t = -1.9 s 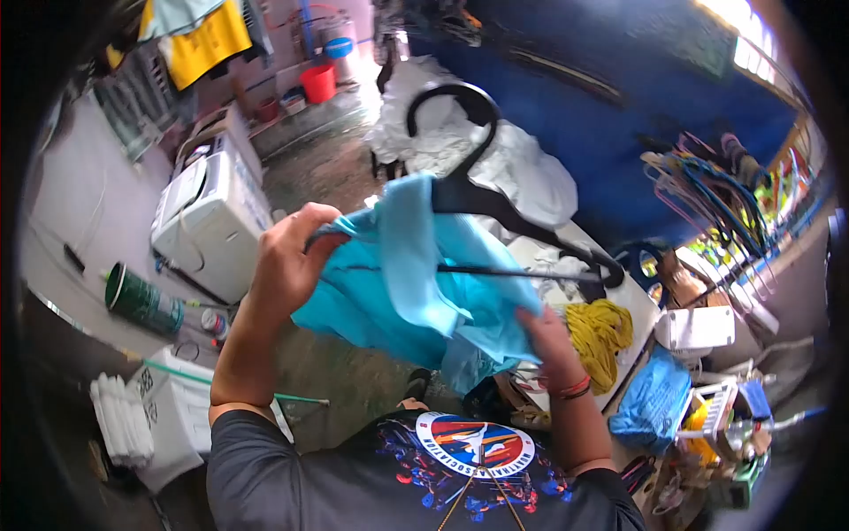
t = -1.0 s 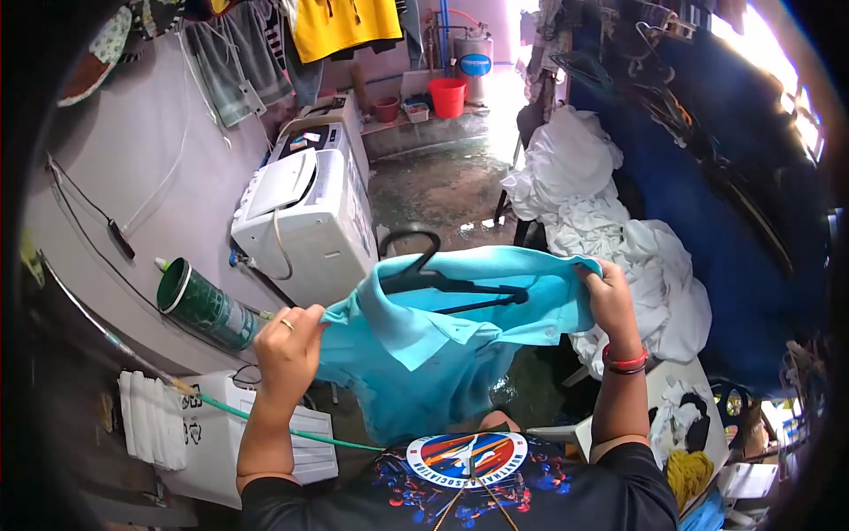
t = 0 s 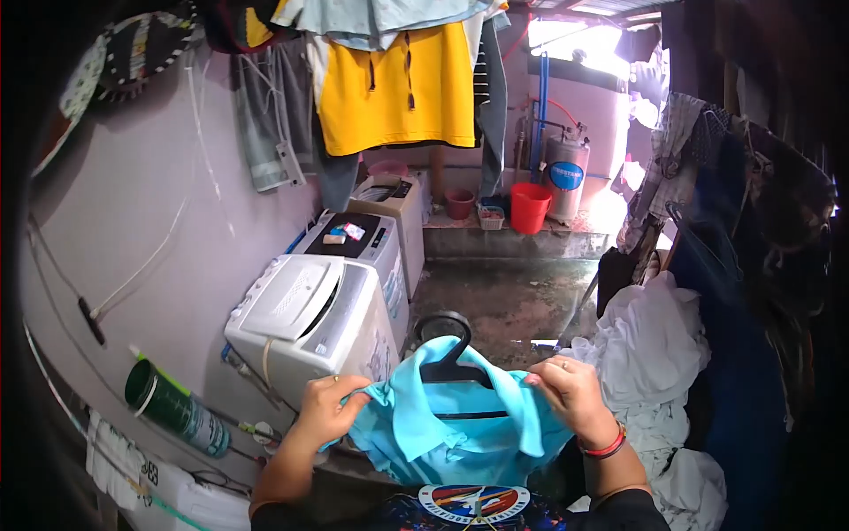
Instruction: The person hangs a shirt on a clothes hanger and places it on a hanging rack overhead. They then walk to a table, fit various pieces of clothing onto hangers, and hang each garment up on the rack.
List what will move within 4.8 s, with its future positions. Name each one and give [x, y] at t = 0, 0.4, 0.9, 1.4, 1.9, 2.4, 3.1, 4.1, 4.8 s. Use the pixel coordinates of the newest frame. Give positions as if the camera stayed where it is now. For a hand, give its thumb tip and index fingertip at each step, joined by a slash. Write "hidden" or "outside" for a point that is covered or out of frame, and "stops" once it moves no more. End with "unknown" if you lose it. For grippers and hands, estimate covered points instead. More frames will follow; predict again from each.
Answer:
turquoise polo shirt: [458, 427] [489, 315] [525, 232] [513, 211] [495, 179] [468, 143] [436, 75] [417, 59] [448, 96]
black plastic hanger: [451, 369] [498, 271] [529, 194] [502, 183] [475, 154] [452, 120] [448, 26] [430, 7] hidden
left hand: [366, 393]/[366, 386] [437, 274]/[438, 271] [461, 201]/[452, 193] [485, 190]/[483, 184] [461, 164]/[460, 163] [440, 149]/[435, 146] [411, 147]/[410, 150] [431, 160]/[428, 161] [468, 189]/[466, 193]
right hand: [528, 383]/[534, 376] [556, 304]/[560, 294] [574, 214]/[575, 207] [537, 194]/[537, 191] [523, 166]/[522, 166] [487, 119]/[484, 123] [476, 38]/[475, 37] [458, 7]/[464, 6] [468, 142]/[465, 146]

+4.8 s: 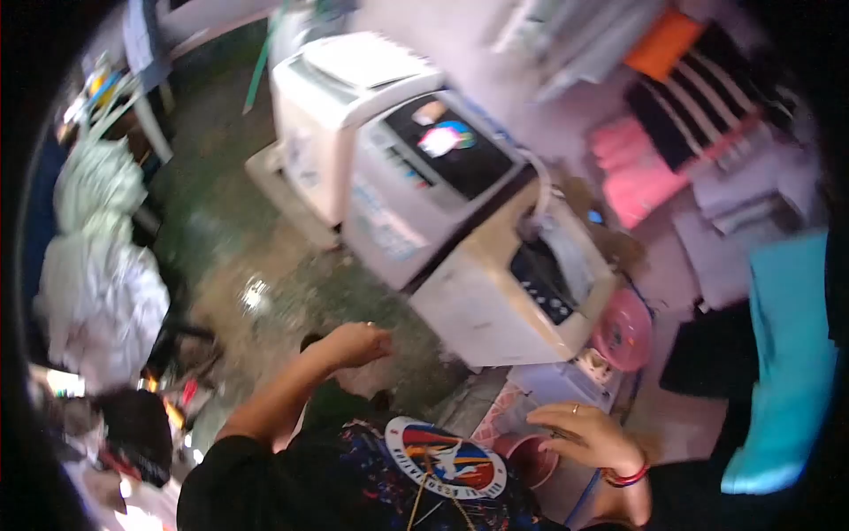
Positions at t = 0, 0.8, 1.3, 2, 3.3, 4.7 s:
left hand: [386, 357]/[384, 349] [186, 318]/[191, 320] [164, 211]/[169, 213] [135, 129]/[135, 133] [128, 69]/[128, 71] unknown
right hand: [538, 446]/[529, 424] [219, 293]/[220, 297] [187, 178]/[191, 184] [164, 108]/[167, 112] [157, 50]/[158, 51] [132, 45]/[131, 46]

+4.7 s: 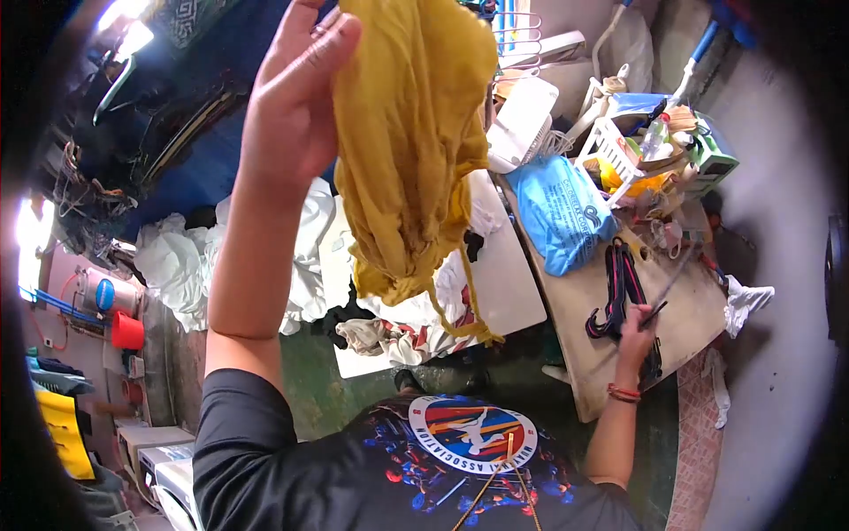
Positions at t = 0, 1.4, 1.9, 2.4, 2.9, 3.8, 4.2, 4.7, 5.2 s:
yellow sleeveless top: [411, 146] [461, 249] [428, 259] [436, 270] [441, 282] [432, 315] [440, 320] [471, 294] [482, 345]
black plastic hanger: [647, 319] [296, 267] [520, 203] [468, 277] [461, 282] [459, 301] [485, 391] [548, 461] [607, 489]
left hand: [337, 15]/outside [388, 270]/[392, 262] [359, 207]/[356, 198] [394, 273]/[387, 268] [417, 298]/[423, 294] [389, 276]/[393, 259] [477, 283]/[510, 268] [580, 219]/[597, 210] [555, 273]/[607, 264]
right hand: [632, 310]/[636, 303] [541, 247]/[551, 222] [563, 217]/[572, 214] [482, 300]/[484, 293] [484, 307]/[493, 287] [497, 312]/[499, 291] [547, 371]/[543, 358] [537, 437]/[534, 424] [602, 435]/[572, 374]

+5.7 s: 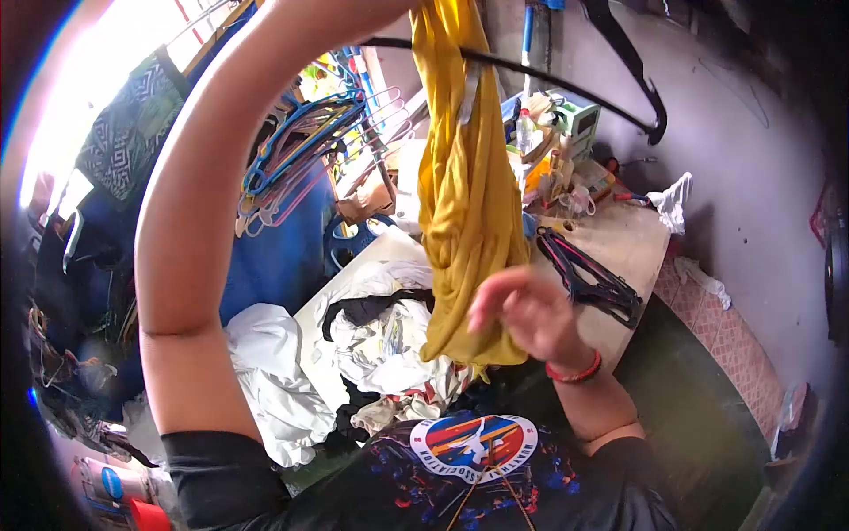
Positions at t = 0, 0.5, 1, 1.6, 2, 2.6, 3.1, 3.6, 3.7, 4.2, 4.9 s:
yellow sleeveless top: [467, 212] [500, 211] [492, 325] [467, 339] [474, 348] [472, 349] [477, 377] [560, 372] [591, 361] [524, 377] [459, 399]
black plastic hanger: [590, 13] [563, 19] [438, 250] [394, 302] [419, 312] [519, 289] [558, 313] [697, 301] [716, 282] [633, 335] [514, 366]
pale pink garment: [385, 413] [385, 413] [385, 413] [385, 413] [385, 413] [385, 413] [385, 413] [385, 413] [367, 405] [292, 342] [349, 329]
left hand: outside [471, 34]/[424, 41] [393, 283]/[381, 272] [348, 326]/[337, 317] [357, 338]/[352, 329] [404, 331]/[402, 315] [435, 326]/[437, 305] [367, 407]/[362, 400] [359, 391]/[354, 384] [249, 333]/[268, 311] [370, 302]/[380, 278]
right hand: [519, 296]/[477, 280] [522, 246]/[519, 226] [607, 272]/[602, 262] [573, 275]/[579, 258] [568, 288]/[567, 268] [626, 284]/[623, 286] [622, 344]/[622, 329] [719, 346]/[720, 328] [728, 333]/[730, 317] [656, 355]/[664, 342] [551, 359]/[552, 350]

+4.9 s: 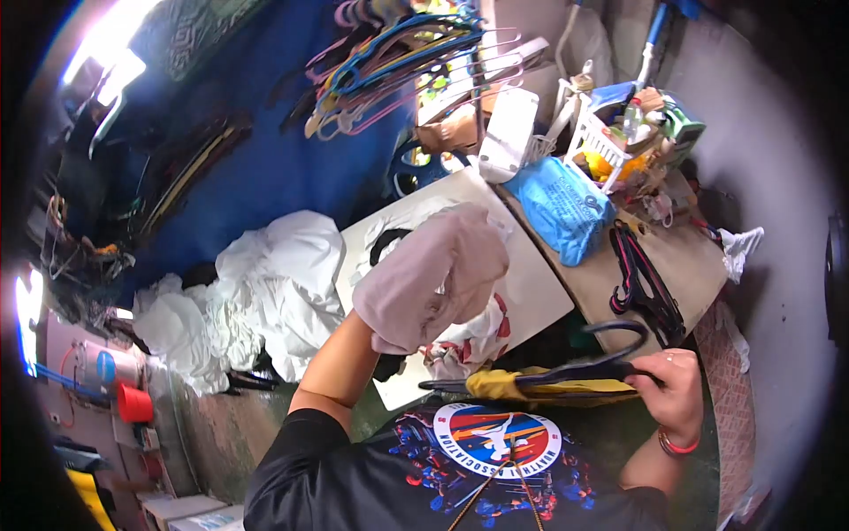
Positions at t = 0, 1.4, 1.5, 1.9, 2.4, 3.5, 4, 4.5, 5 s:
yellow sleeveless top: [531, 388] [534, 391] [508, 410] [365, 511] outside [140, 447] [129, 449] [117, 439] [113, 454]
black plastic hanger: [597, 370] [581, 369] [538, 398] [378, 501] [230, 510] [127, 448] [116, 444] [106, 442] [107, 461]
pale pink garment: [431, 276] [454, 356] [399, 404] [256, 503] [230, 499] [117, 450] [109, 442] [102, 439] [103, 459]
left hand: [463, 251]/[480, 226] [484, 350]/[512, 334] [436, 394]/[467, 376] [284, 511]/[306, 502] [247, 497]/[254, 491] [134, 471]/[134, 474] [122, 462]/[122, 465] [116, 460]/[118, 465] [115, 476]/[116, 478]
right hand: [634, 377]/[639, 368] [617, 373]/[622, 365] [588, 397]/[592, 390] [369, 516]/[373, 511] [229, 502]/[225, 496] [127, 410]/[128, 409] [117, 417]/[116, 414] [101, 414]/[99, 416] [100, 431]/[100, 433]

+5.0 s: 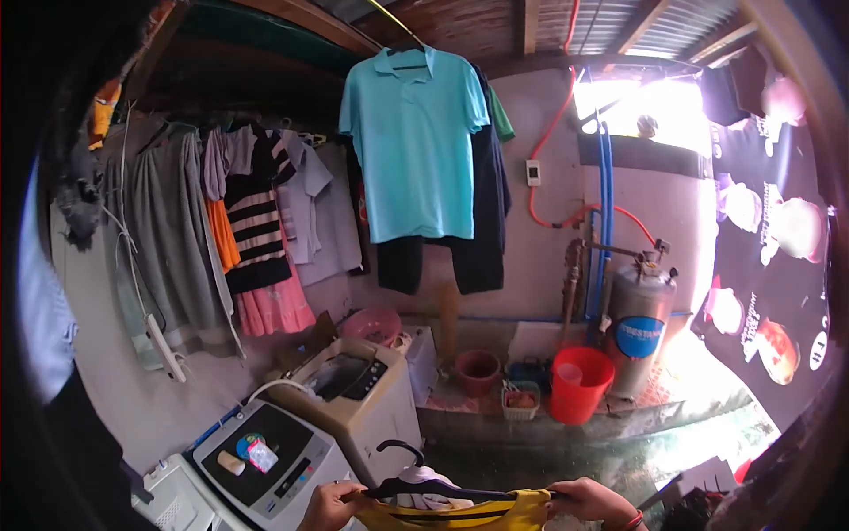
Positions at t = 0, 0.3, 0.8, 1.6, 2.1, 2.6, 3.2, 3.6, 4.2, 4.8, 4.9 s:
yellow sleeveless top: [458, 515] [432, 393] [416, 200] [386, 151] [396, 193] [396, 193] hidden hidden hidden hidden hidden
black plastic hanger: [424, 489] [404, 310] [403, 80] [395, 41] hidden hidden hidden hidden hidden hidden hidden
pale pink garment: [427, 486] [408, 324] [408, 93] [395, 49] hidden hidden hidden hidden hidden hidden hidden
left hand: [370, 500]/[367, 491] [345, 379]/[329, 359] [303, 390]/[300, 388] [352, 368]/[346, 375] [387, 380]/[384, 390] [407, 433]/[405, 441] outside unknown
right hand: [545, 505]/[539, 489] [519, 333]/[522, 339] [471, 96]/[471, 97] [436, 44]/[445, 47] [436, 205]/[429, 190] [403, 331]/[396, 336] outside outside unknown

